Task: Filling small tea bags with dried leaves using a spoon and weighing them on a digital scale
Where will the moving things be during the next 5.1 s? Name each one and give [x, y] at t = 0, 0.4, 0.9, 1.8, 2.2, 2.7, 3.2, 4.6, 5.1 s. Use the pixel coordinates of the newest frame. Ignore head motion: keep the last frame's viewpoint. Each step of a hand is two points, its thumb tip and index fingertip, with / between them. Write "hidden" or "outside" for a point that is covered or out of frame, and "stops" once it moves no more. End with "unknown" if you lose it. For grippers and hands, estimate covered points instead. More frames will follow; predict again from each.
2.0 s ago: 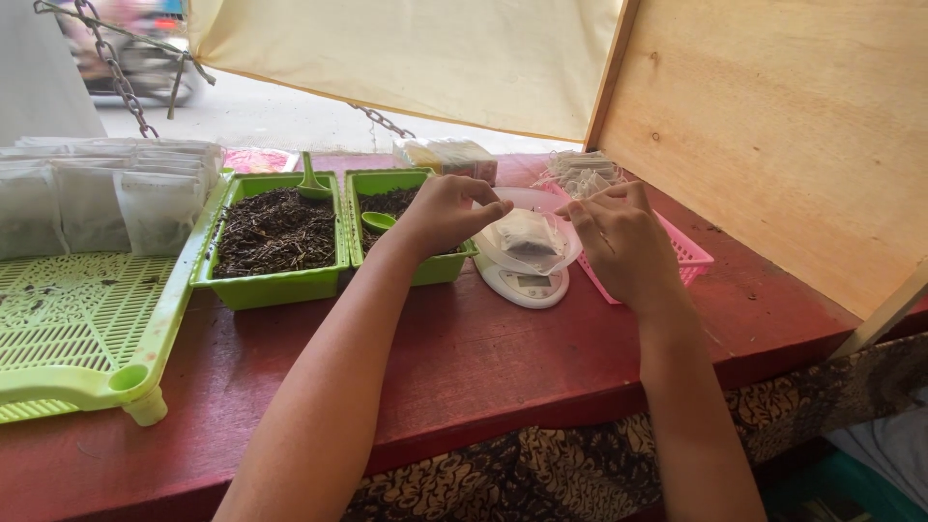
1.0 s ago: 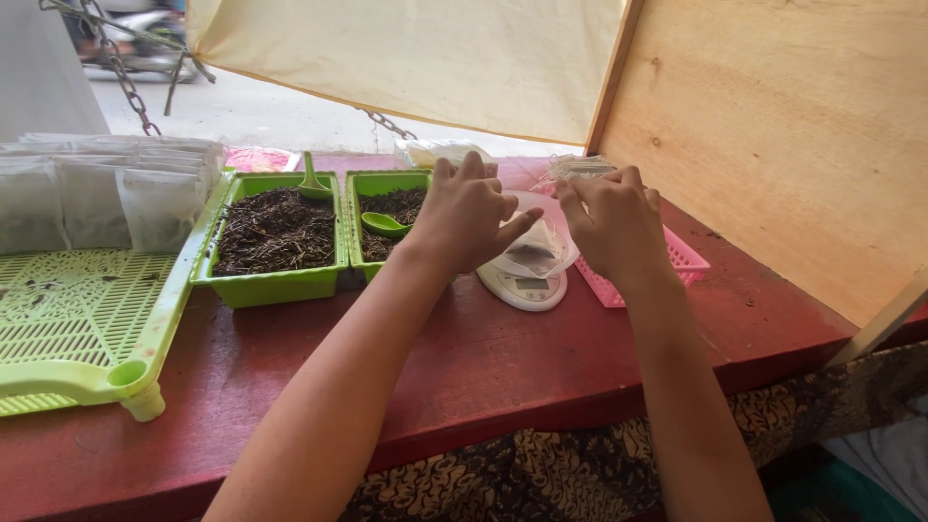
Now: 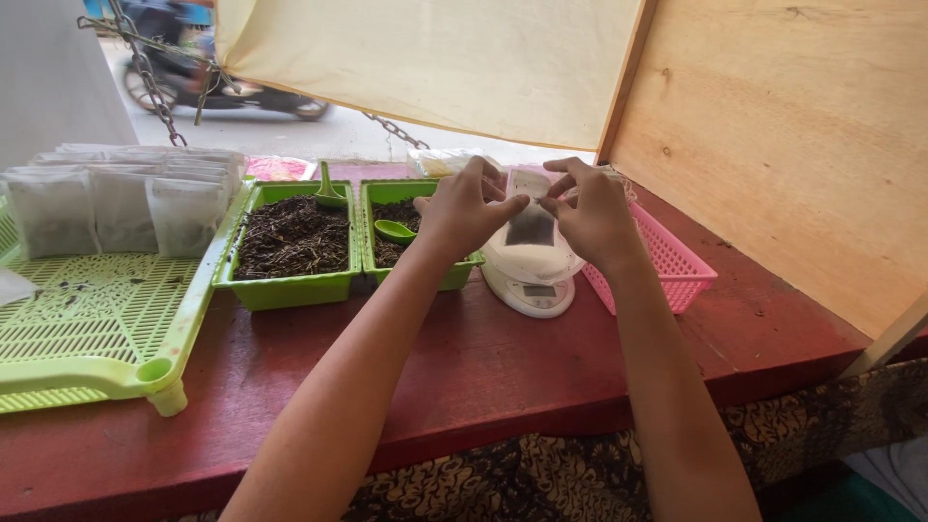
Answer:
filled white tea bag: [529, 213] [486, 169] [308, 128] [85, 219] [89, 223] [66, 220] [71, 230] [106, 220] [106, 220]
left hand: [530, 199]/[498, 183] [476, 155]/[471, 149] [316, 117]/[309, 106] [77, 235]/[75, 199] [74, 227]/outside [74, 258]/[80, 252] [57, 244]/[74, 241] [612, 201]/[609, 204] [621, 197]/[616, 189]
right hand: [544, 203]/[542, 167] [489, 170]/[535, 113] [323, 127]/[339, 134] [115, 204]/[107, 204] [106, 188]/[85, 154] [81, 237]/[82, 253] [83, 246]/[96, 254] [630, 235]/[626, 226] [625, 237]/[618, 226]

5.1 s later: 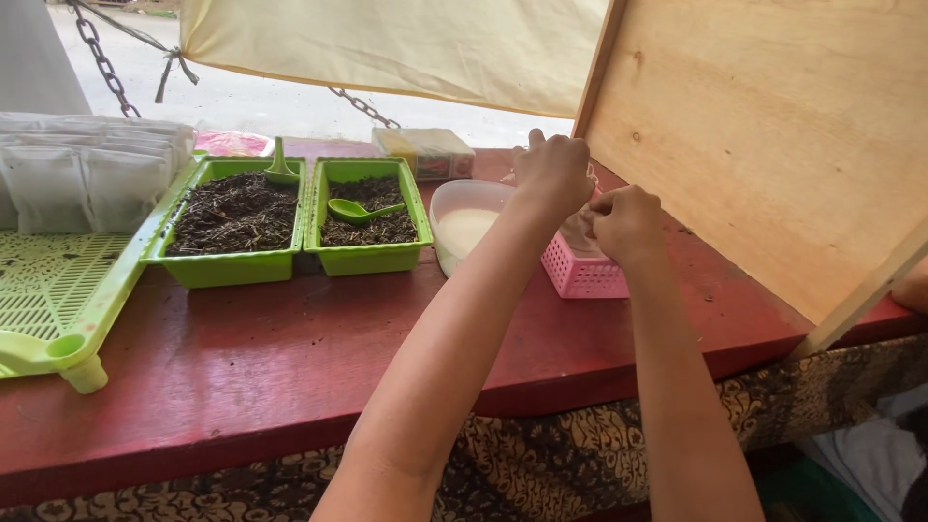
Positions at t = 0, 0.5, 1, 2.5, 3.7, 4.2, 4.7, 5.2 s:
empty white drawstring tea bag: hidden [560, 143] [351, 137] [330, 182] [318, 180] stops
green plastic spoon: [361, 213] [361, 213] [361, 213] [361, 213] [361, 213] [380, 192] [378, 179] [382, 178]
left hand: [581, 177]/[579, 169] [542, 130]/[542, 116] [346, 161]/[335, 118] [349, 223]/[330, 142] [329, 190]/[317, 164] stops
right hand: [588, 219]/[582, 207] [624, 165]/[601, 151] [379, 105]/[368, 102] [346, 187]/[337, 174] [368, 212]/[377, 207] [377, 192]/[377, 182] [383, 170]/[379, 170] [400, 175]/[390, 174]

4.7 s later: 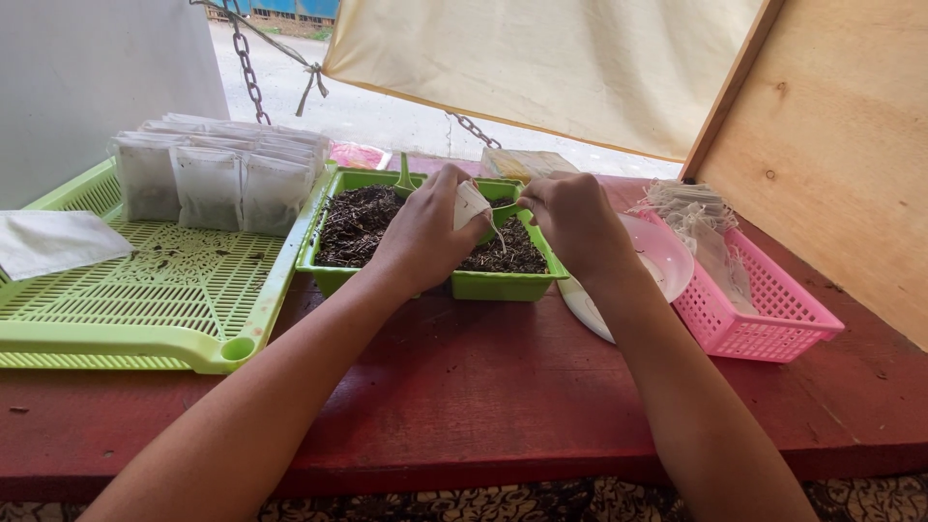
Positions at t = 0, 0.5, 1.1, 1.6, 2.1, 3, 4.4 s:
empty white drawstring tea bag: [470, 206] [469, 205] [467, 206] [467, 205] [466, 204] [464, 206] [473, 226]
green plastic spoon: [506, 204] [512, 204] [514, 215] [522, 227] [528, 236] [524, 234] [538, 206]
left hand: [480, 217]/[469, 192] [481, 217]/[469, 190] [481, 217]/[471, 193] [481, 218]/[471, 195] [481, 215]/[470, 194] [480, 215]/[470, 194] [498, 251]/[489, 211]
right hand: [527, 198]/[521, 198] [545, 205]/[534, 203] [550, 200]/[528, 190] [556, 208]/[517, 194] [547, 210]/[530, 212] [545, 196]/[537, 215] [590, 167]/[563, 184]

